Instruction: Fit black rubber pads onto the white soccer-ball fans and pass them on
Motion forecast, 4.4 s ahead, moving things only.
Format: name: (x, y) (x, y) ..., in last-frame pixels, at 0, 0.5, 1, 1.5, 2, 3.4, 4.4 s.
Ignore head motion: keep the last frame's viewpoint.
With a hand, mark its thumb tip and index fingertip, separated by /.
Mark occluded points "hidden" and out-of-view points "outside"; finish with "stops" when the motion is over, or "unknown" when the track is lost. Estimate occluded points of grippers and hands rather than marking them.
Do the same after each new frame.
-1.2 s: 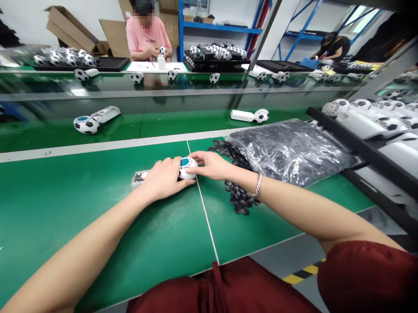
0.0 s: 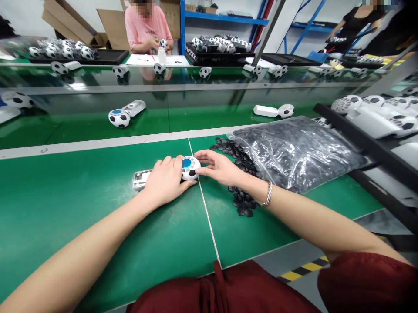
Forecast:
black rubber pad: (193, 173) (194, 171) (192, 171) (196, 170) (201, 169) (193, 174) (192, 174)
right hand: (195, 172)/(193, 158) (195, 173)/(191, 166) (194, 172)/(192, 172) (196, 175)/(194, 174) (203, 169)/(202, 170) (193, 175)/(195, 175) (193, 174)/(190, 161)

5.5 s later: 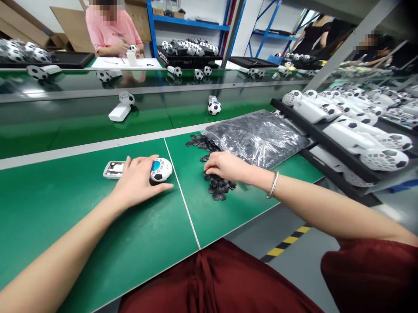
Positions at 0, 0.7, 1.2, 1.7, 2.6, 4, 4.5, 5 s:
white soccer-ball fan with blue cap and open handle: (144, 170) (155, 169) (155, 168) (159, 171) (159, 171) (158, 169) (159, 171) (162, 170)
black rubber pad: (158, 177) (154, 186) (155, 187) (157, 191) (158, 190) (158, 189) stops
black rubber pad: hidden hidden hidden (181, 178) (177, 184) (170, 185) stops
left hand: (169, 183)/(158, 157) (165, 188)/(169, 164) (170, 190)/(169, 165) (171, 196)/(174, 170) (172, 195)/(175, 169) (174, 191)/(174, 169) (174, 193)/(174, 168) (171, 189)/(174, 169)
right hand: (209, 171)/(208, 174) (208, 170)/(207, 175) (206, 177)/(203, 179) (184, 178)/(179, 178) (178, 183)/(178, 184) (171, 187)/(172, 176) (170, 187)/(170, 170) (168, 189)/(170, 168)

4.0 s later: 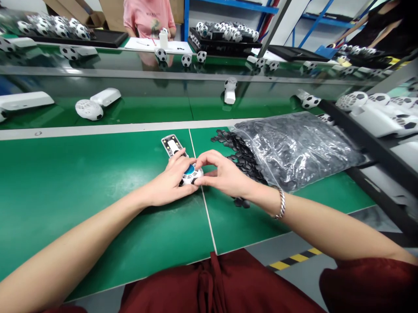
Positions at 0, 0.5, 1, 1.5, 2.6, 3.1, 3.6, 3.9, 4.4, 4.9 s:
white soccer-ball fan with blue cap and open handle: (184, 162) (184, 163) (186, 163) (185, 164) (185, 164) (190, 164) (192, 165) stops
white soccer-ball fan with lattice grille: (97, 104) (97, 104) (97, 104) (97, 104) (97, 157) (102, 157) stops
black rubber pad: (195, 181) (193, 181) (196, 182) (195, 178) (195, 178) (184, 181) stops
black rubber pad: hidden hidden hidden hidden hidden (214, 159) (202, 176) (198, 180) stops
left hand: (197, 187)/(199, 163) (196, 190)/(199, 162) (193, 184)/(198, 164) (184, 156)/(178, 127) (120, 178)/(121, 158) (193, 189)/(198, 162) (181, 191)/(198, 166) (196, 191)/(198, 166) (197, 186)/(200, 168) (194, 189)/(199, 167)
right hand: (196, 183)/(198, 172) (194, 183)/(196, 165) (191, 184)/(196, 162) (228, 155)/(229, 153) (230, 156)/(226, 158) (215, 159)/(211, 158) (203, 179)/(204, 177) (198, 183)/(200, 180) (197, 184)/(200, 171) (194, 190)/(194, 165)

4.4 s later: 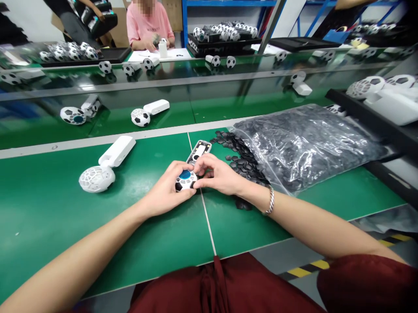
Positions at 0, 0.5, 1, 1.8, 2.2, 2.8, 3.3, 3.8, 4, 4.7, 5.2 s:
white soccer-ball fan with blue cap and open handle: (191, 169) (191, 171) (193, 172) (184, 163) (178, 172) (183, 178) (183, 178) (187, 177) (187, 178) (178, 177) (182, 178)
black rubber pad: (193, 184) (192, 184) (193, 188) (165, 173) (160, 178) (164, 181) (164, 182) (163, 179) (164, 181) (164, 182) (149, 176)
black rubber pad: hidden hidden hidden hidden (197, 171) (179, 181) (178, 181) (177, 178) (178, 180) (185, 169) (192, 160)
left hand: (193, 189)/(196, 171) (191, 192)/(195, 170) (192, 190)/(196, 173) (176, 177)/(175, 158) (172, 185)/(176, 162) (169, 189)/(181, 169) (177, 185)/(180, 167) (178, 182)/(179, 166) (180, 184)/(180, 167) (172, 186)/(179, 166) (175, 186)/(174, 157)
right hand: (192, 188)/(196, 174) (190, 193)/(191, 169) (191, 193)/(191, 172) (232, 158)/(229, 160) (198, 173)/(197, 173) (181, 183)/(181, 183) (177, 184)/(181, 174) (178, 185)/(181, 168) (177, 185)/(181, 167) (176, 182)/(177, 183) (190, 161)/(195, 158)

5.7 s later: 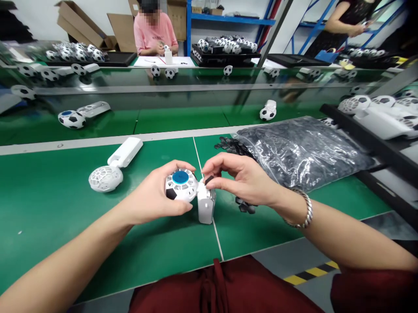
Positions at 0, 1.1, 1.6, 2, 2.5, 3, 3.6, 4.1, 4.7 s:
white soccer-ball fan with blue cap and open handle: (193, 191) (194, 197) (193, 198) (195, 205) (200, 213) (207, 221) (202, 210) (206, 221) (208, 219)
black rubber pad: (171, 194) (175, 204) (175, 206) (176, 217) (185, 211) (189, 224) (186, 205) (190, 227) (194, 221)
black rubber pad: (209, 180) (206, 199) (197, 207) (200, 218) (208, 213) (215, 222) (207, 208) (214, 224) (216, 224)
left hand: (191, 205)/(194, 173) (190, 212)/(198, 180) (200, 215)/(199, 181) (201, 223)/(201, 182) (200, 227)/(205, 194) (210, 232)/(210, 199) (207, 220)/(203, 185) (214, 238)/(207, 200) (220, 238)/(210, 198)
right hand: (206, 188)/(203, 178) (211, 200)/(205, 201) (197, 210)/(204, 205) (203, 224)/(196, 187) (213, 225)/(201, 188) (217, 230)/(195, 184) (210, 213)/(211, 204) (216, 232)/(200, 180) (214, 228)/(195, 190)

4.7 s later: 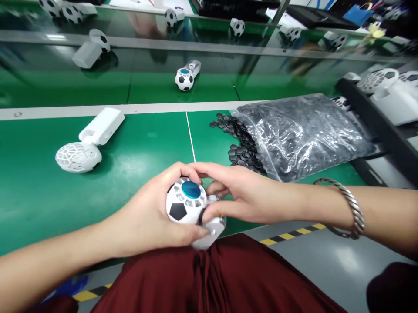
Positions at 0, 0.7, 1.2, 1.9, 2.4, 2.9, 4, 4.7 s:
white soccer-ball fan with blue cap and open handle: (194, 210) (180, 184) (154, 184) (183, 167) (191, 173) (187, 167) (186, 167) (190, 168)
black rubber pad: (178, 211) (157, 161) (113, 177) hidden hidden hidden hidden hidden
black rubber pad: (202, 216) hidden hidden (199, 153) (178, 152) (174, 164) (173, 164) (179, 163)
left hand: (206, 229)/(198, 185) (172, 185)/(182, 158) (142, 187)/(147, 160) (174, 166)/(179, 146) (178, 168)/(187, 155) (179, 173)/(183, 139) (176, 167)/(185, 146) (180, 165)/(183, 131)
right hand: (200, 220)/(180, 176) (186, 168)/(185, 164) (179, 209)/(175, 198) (197, 156)/(194, 153) (181, 153)/(179, 153) (175, 163)/(177, 166) (175, 163)/(173, 149) (179, 164)/(178, 147)

